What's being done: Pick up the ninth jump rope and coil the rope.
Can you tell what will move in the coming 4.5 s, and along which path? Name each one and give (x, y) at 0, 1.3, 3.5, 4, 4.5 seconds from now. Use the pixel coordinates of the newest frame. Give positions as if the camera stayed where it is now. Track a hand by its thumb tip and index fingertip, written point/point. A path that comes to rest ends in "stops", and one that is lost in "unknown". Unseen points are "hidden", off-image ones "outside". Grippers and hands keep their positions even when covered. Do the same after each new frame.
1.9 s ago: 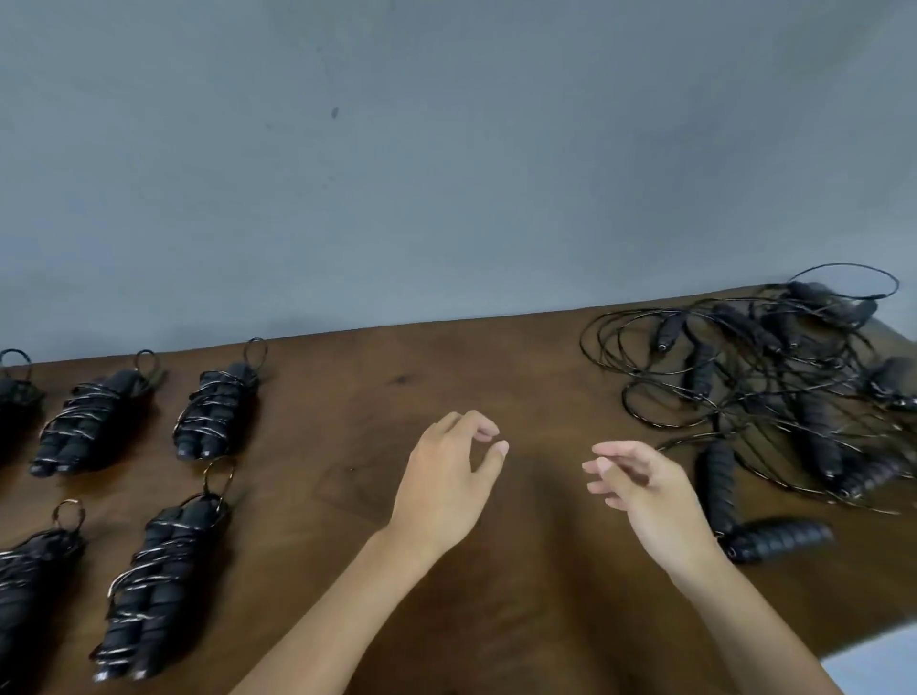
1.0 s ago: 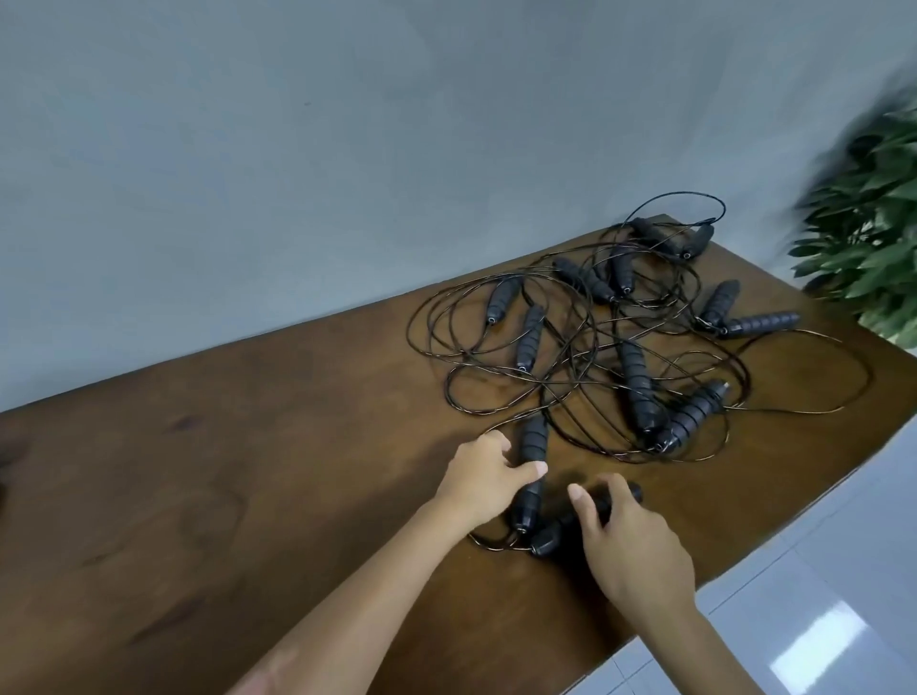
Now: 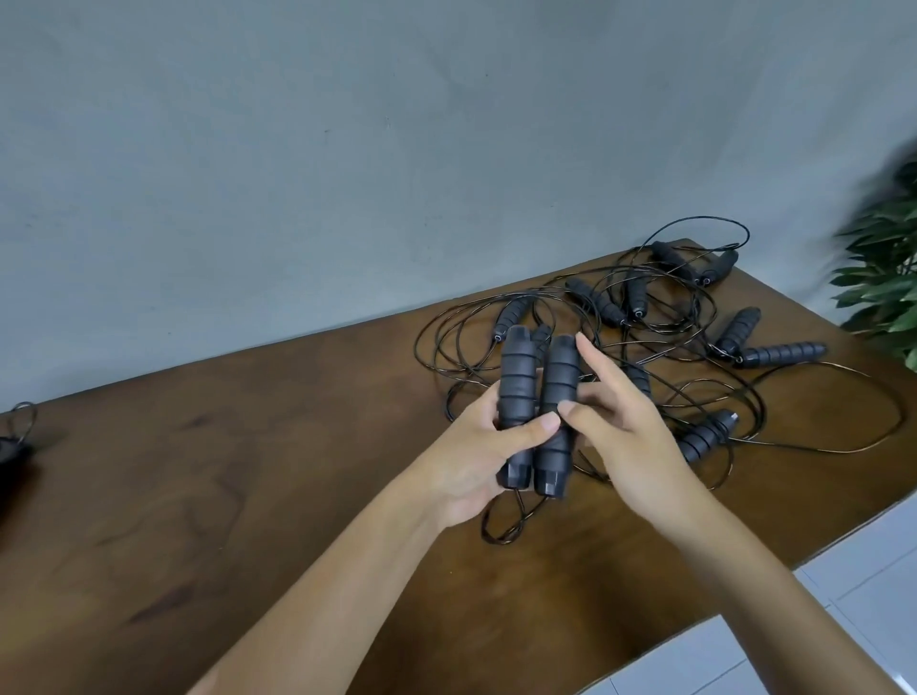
black jump rope with foam handles: (537, 411) (363, 360) (373, 465) (279, 440) (204, 419)
left hand: (558, 421)/(551, 382) (453, 391)/(463, 397) unknown
right hand: (564, 402)/(580, 331) (381, 324)/(404, 241) (353, 427)/(418, 362) unknown

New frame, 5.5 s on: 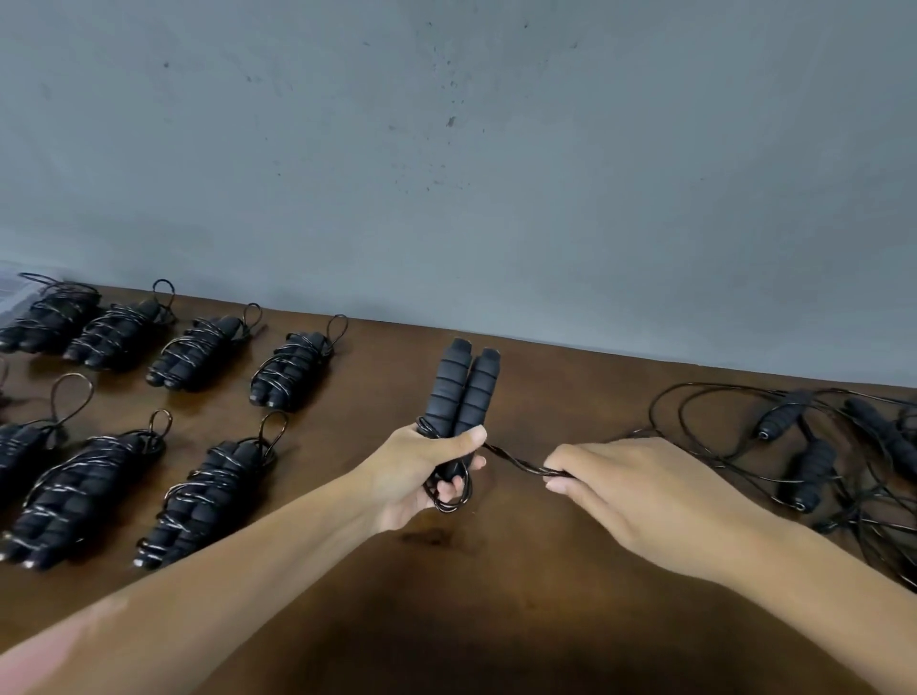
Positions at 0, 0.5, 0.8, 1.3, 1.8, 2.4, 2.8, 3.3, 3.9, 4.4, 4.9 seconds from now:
black jump rope with foam handles: (457, 410) (502, 477) (527, 478) (541, 444) (448, 366) (469, 405) (498, 443) (483, 435) (494, 409) (474, 388) (450, 377)
left hand: (488, 438)/(478, 437) (519, 522)/(495, 509) (522, 509)/(503, 515) (514, 475)/(508, 482) (449, 379)/(464, 404) (492, 419)/(482, 435) (500, 477)/(475, 465) (475, 463)/(445, 458) (467, 451)/(451, 455) (465, 389)/(480, 430) (459, 380)/(457, 413)
right hand: (551, 477)/(553, 482) (551, 465)/(548, 450) (514, 403)/(561, 391) (580, 428)/(583, 424) (535, 423)/(544, 437) (519, 408)/(542, 424) (589, 424)/(582, 404) (540, 385)/(556, 391) (555, 389)/(557, 396) (572, 398)/(573, 412) (613, 370)/(634, 384)

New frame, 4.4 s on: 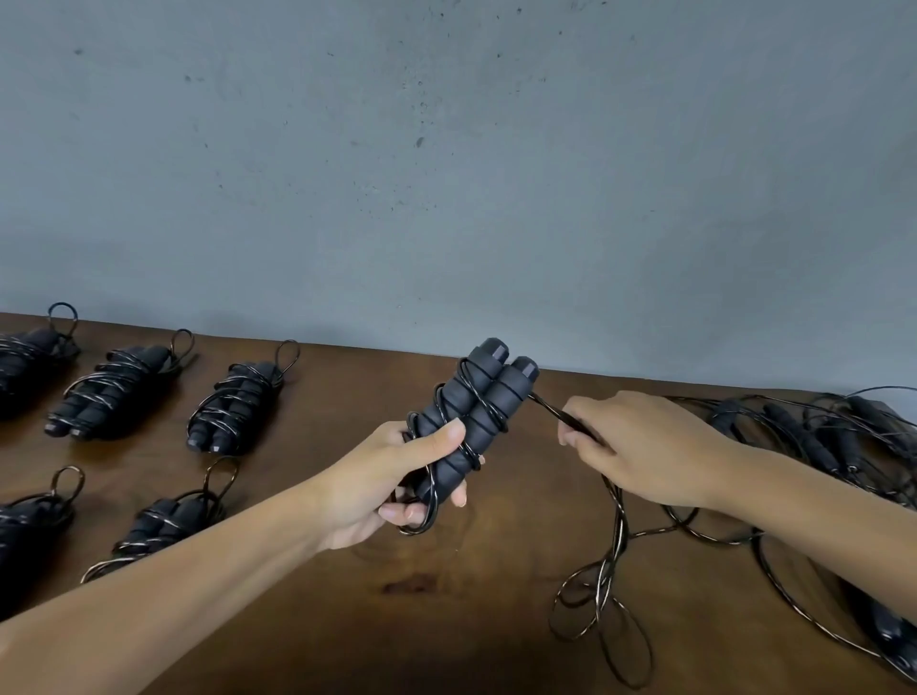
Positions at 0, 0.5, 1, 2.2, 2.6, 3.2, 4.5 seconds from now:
black jump rope with foam handles: (467, 423) (439, 412) (497, 450) (520, 527) (510, 493) (495, 439) (471, 375)
left hand: (466, 428)/(475, 468) (450, 415)/(444, 448) (509, 480)/(475, 488) (511, 572)/(487, 516) unknown
right hand: (566, 428)/(568, 441) (608, 398)/(626, 411) (579, 404)/(587, 417) unknown

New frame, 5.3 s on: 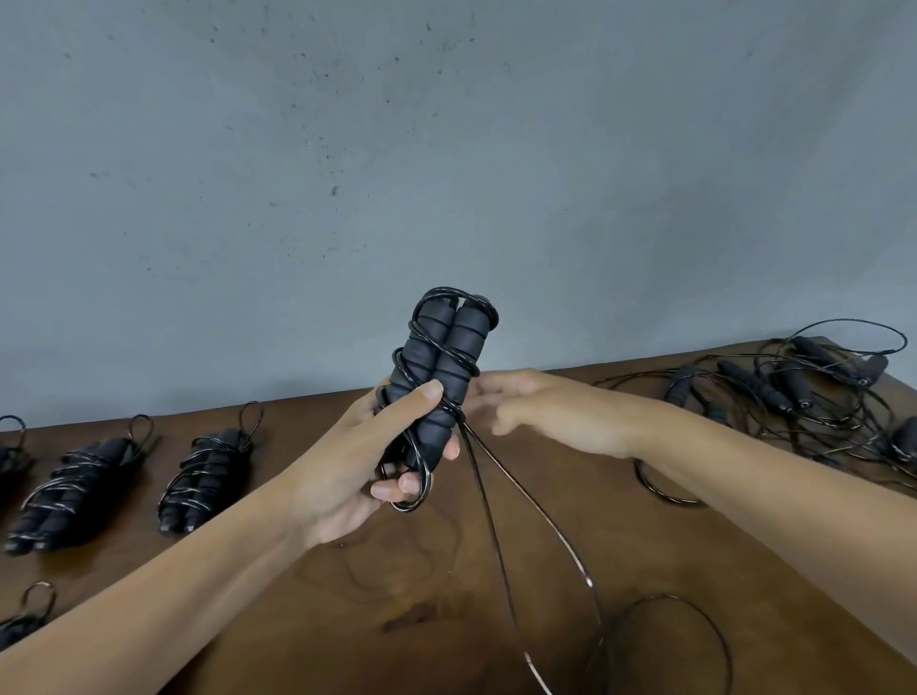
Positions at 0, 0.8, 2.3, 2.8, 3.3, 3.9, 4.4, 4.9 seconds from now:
black jump rope with foam handles: (434, 380) (429, 392) (427, 452) (439, 474) (452, 497) (455, 480) (470, 565) (452, 573)
left hand: (439, 390)/(463, 404) (447, 397)/(447, 399) (398, 378)/(465, 433) unknown
right hand: (494, 429)/(443, 408) (486, 407)/(475, 443) (472, 480)/(483, 401) unknown

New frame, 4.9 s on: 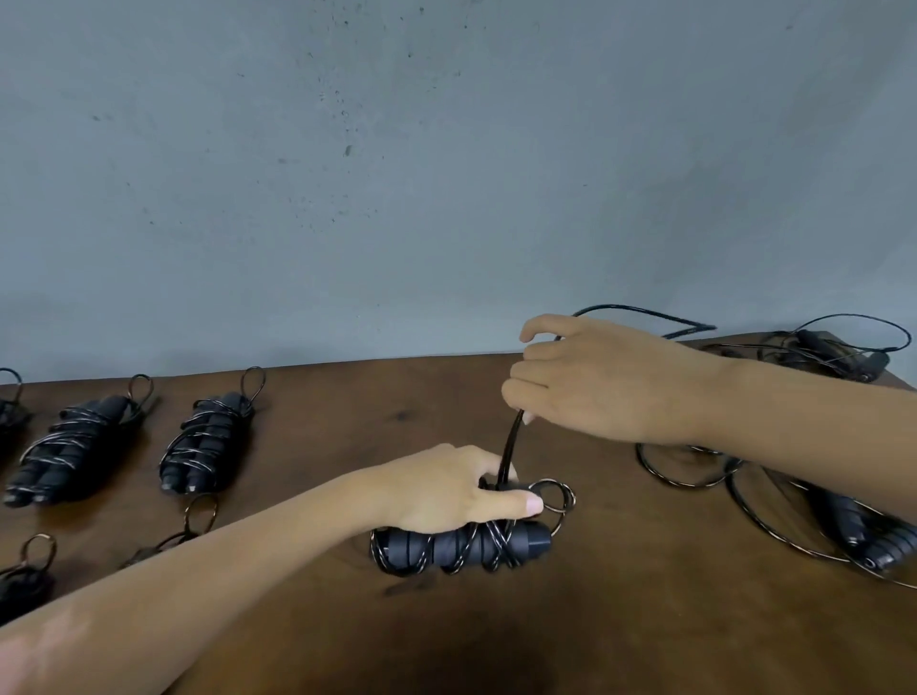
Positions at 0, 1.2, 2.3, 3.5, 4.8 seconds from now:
black jump rope with foam handles: (461, 540) (484, 495) (484, 559) (488, 527) (486, 449)
left hand: (544, 497)/(517, 513) (520, 421)/(518, 456) (563, 553)/(514, 548) (519, 440)/(534, 461) (513, 450)/(496, 419)
right hand: (538, 387)/(550, 403) (581, 486)/(570, 502) (547, 468)/(544, 472) (572, 479)/(543, 444) (509, 408)/(495, 442)

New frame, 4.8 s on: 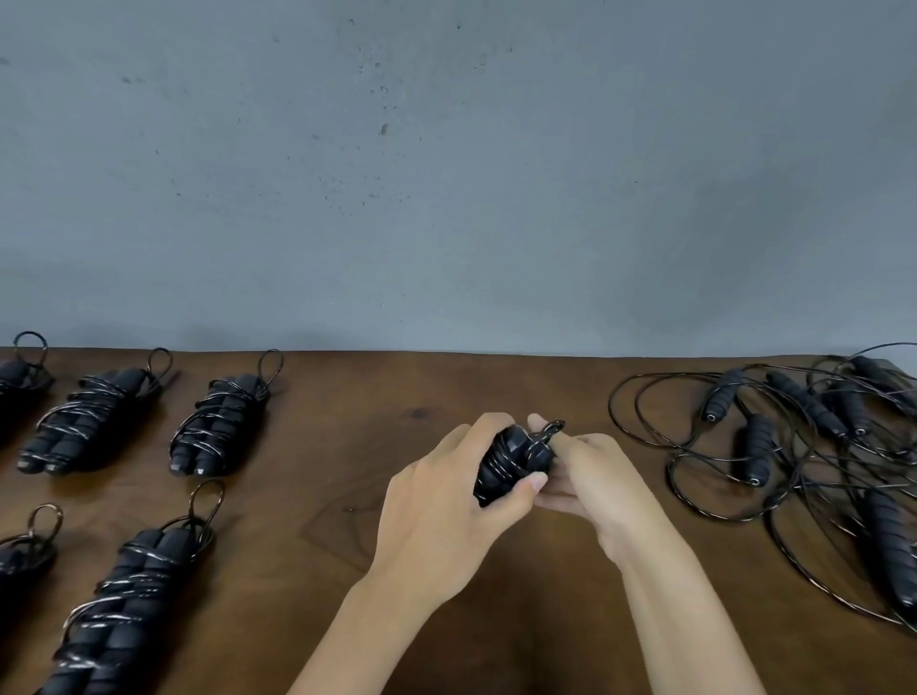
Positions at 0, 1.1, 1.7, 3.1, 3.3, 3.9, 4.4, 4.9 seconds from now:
black jump rope with foam handles: (507, 466) (481, 477) (456, 510) (407, 520) (379, 504) (314, 427) (326, 422) (316, 440)
left hand: (539, 473)/(523, 435) (512, 461)/(494, 436) (497, 460)/(476, 453) (402, 435)/(443, 467) (369, 442)/(414, 444) (336, 433)/(313, 385) (358, 436)/(311, 380) (435, 425)/(414, 391)
right hand: (535, 421)/(517, 457) (535, 460)/(543, 354) (518, 451)/(515, 384) (454, 417)/(471, 421) (438, 400)/(452, 406) (399, 424)/(396, 412) (432, 441)/(426, 432) (525, 460)/(517, 447)

